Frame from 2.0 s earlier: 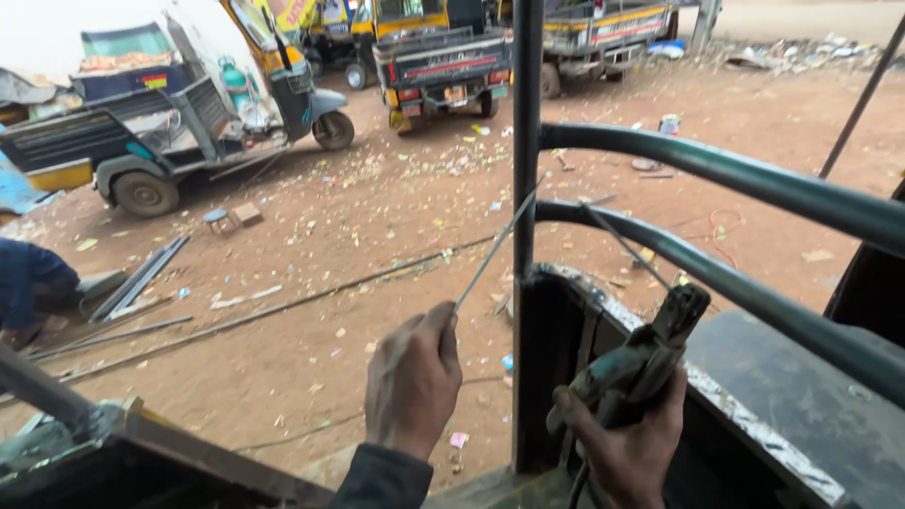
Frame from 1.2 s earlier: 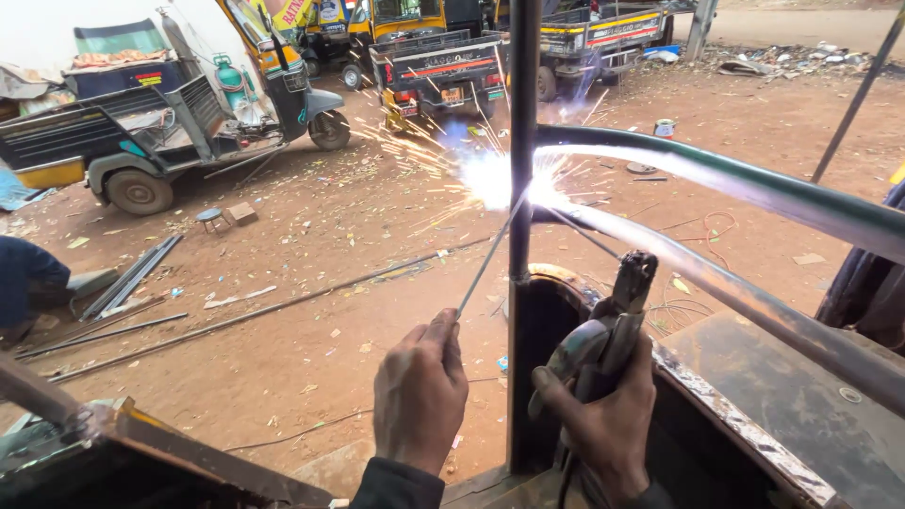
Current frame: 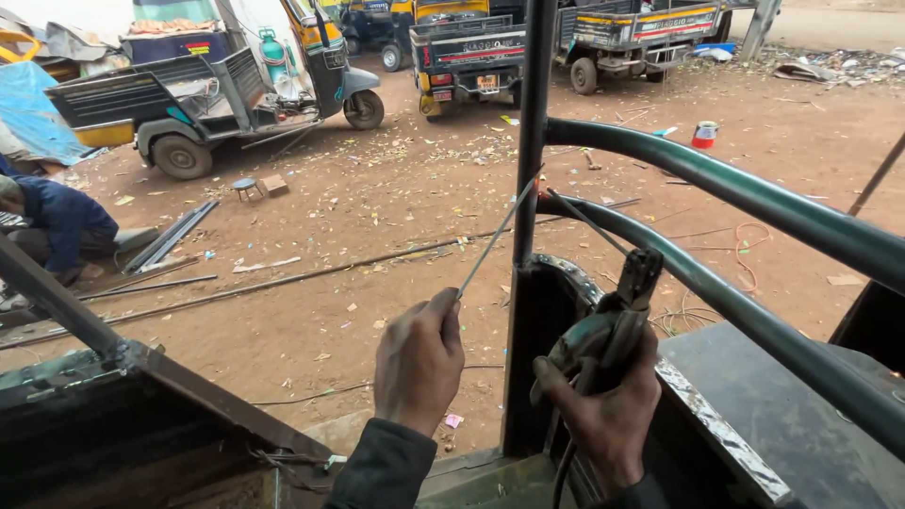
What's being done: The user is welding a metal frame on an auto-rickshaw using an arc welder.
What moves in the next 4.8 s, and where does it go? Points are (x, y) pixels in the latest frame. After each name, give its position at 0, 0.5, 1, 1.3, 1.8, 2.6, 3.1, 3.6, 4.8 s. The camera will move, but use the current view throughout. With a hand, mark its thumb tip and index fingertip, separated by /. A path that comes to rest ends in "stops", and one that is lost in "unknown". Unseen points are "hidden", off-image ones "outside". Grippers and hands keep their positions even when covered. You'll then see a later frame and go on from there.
welding electrode holder: (611, 331) (604, 326) (604, 322) (617, 343) (623, 355) (597, 353) (584, 336) (597, 338) (584, 340)
thin grey welding filler rod: (499, 230) (490, 245) (488, 257) (498, 234) (499, 233) (496, 233) (492, 243) (499, 232) (498, 236)
right hand: (545, 361)/(612, 316) (529, 356)/(588, 313) (535, 355)/(587, 321) (537, 365)/(608, 329) (543, 371)/(613, 340) (528, 373)/(597, 336) (517, 357)/(573, 321) stops

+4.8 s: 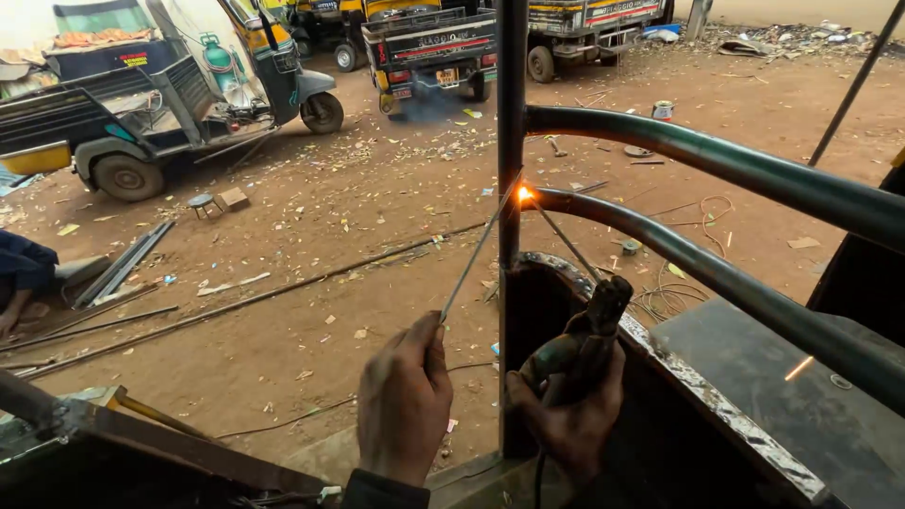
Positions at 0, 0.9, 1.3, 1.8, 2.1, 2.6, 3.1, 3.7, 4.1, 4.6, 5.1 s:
thin grey welding filler rod: (479, 245) (471, 261) (479, 245) (474, 252) (478, 246) (472, 255) (477, 246) (468, 271) (479, 245) (474, 255) (471, 260)
right hand: (513, 378)/(575, 331) (509, 374)/(564, 334) (509, 377)/(566, 337) (506, 372)/(567, 327) (514, 373)/(575, 335) (503, 373)/(559, 336) (503, 376)/(558, 340) (503, 373)/(555, 337) (502, 374)/(559, 334) stops

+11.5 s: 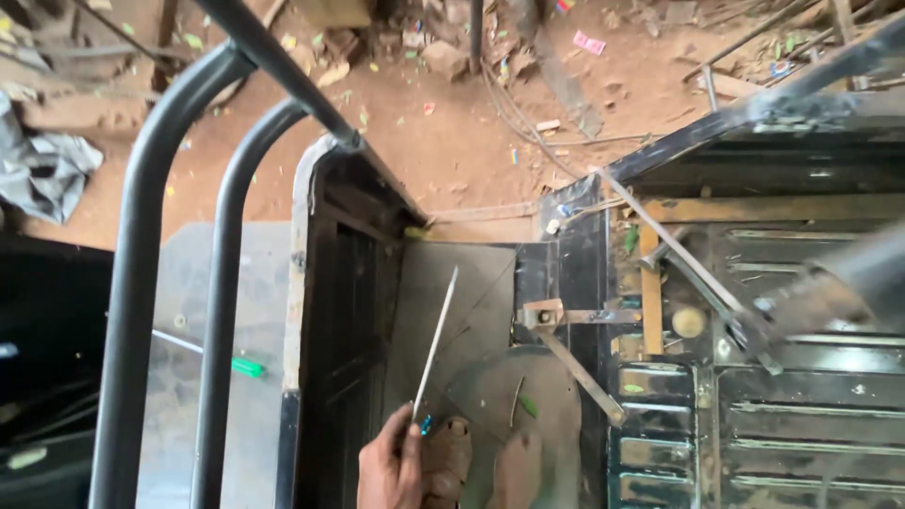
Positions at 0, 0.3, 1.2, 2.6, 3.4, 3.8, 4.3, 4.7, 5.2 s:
welding electrode holder: hidden (706, 242) (563, 156) (414, 274) (409, 255) (360, 245) (346, 278) (349, 264) (342, 269)
thin grey welding filler rod: (436, 342) (404, 318) (339, 201) (269, 262) (227, 273) (219, 232) (205, 250) (198, 241) (202, 266)
left hand: (419, 428)/(415, 408) (395, 407)/(392, 390) (362, 287)/(355, 266) (289, 323)/(295, 320) (264, 338)/(258, 310) (267, 310)/(254, 278) (261, 316)/(243, 291) (256, 310)/(240, 284) (258, 305)/(250, 288)

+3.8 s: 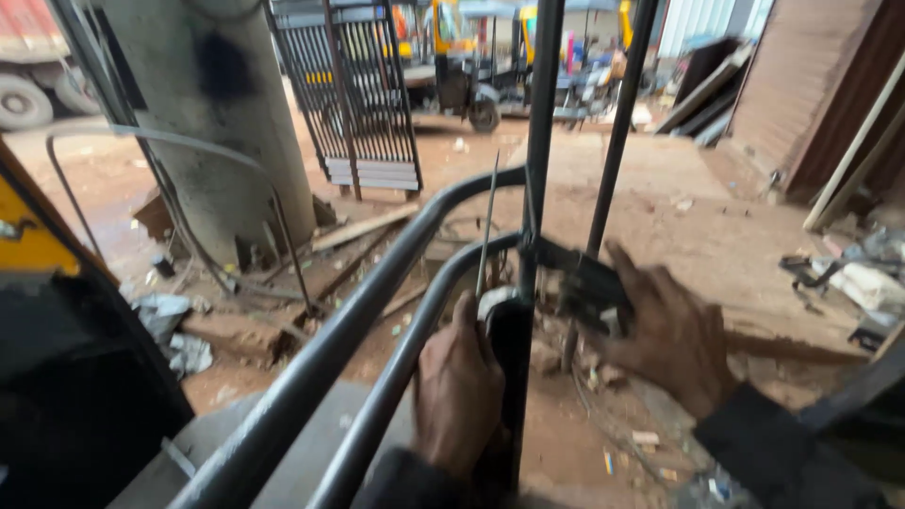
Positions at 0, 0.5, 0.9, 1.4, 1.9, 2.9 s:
welding electrode holder: (587, 283) (585, 286) (585, 282) (585, 275) (616, 286) (698, 239)
thin grey welding filler rod: (488, 226) (484, 222) (479, 218) (468, 240) (474, 240) (560, 213)
left hand: (476, 327)/(469, 302) (472, 325)/(464, 299) (472, 316)/(464, 292) (473, 315)/(470, 300) (467, 317)/(468, 301) (540, 296)/(542, 264)
right hand: (578, 335)/(612, 244) (581, 343)/(618, 247) (582, 342)/(624, 244) (573, 339)/(609, 248) (587, 344)/(634, 262) (617, 292)/(690, 234)

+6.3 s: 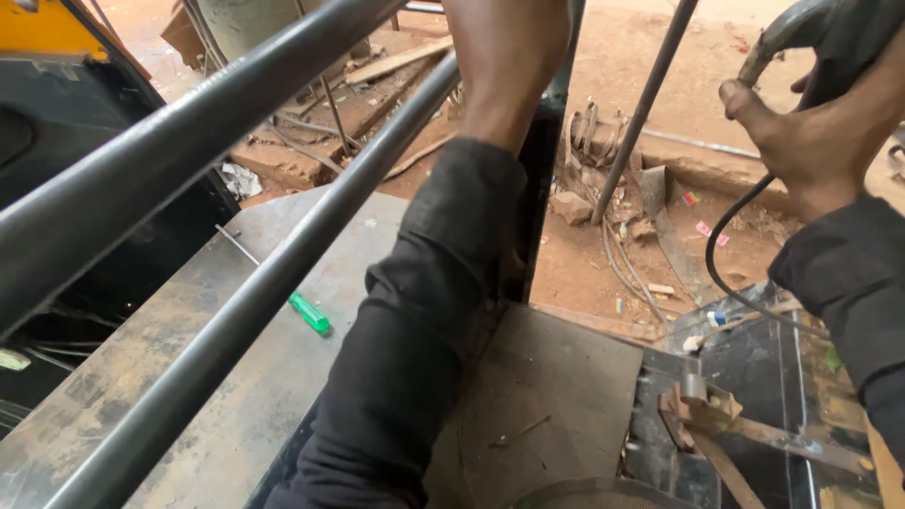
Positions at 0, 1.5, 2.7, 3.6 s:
welding electrode holder: (841, 40) outside (623, 24) (619, 29)
left hand: outside/(547, 21) (484, 51)/(480, 59) (476, 52)/(471, 40) (475, 52)/(469, 36)
right hand: (739, 108)/(811, 47) (612, 87)/outside (605, 108)/outside (611, 113)/outside

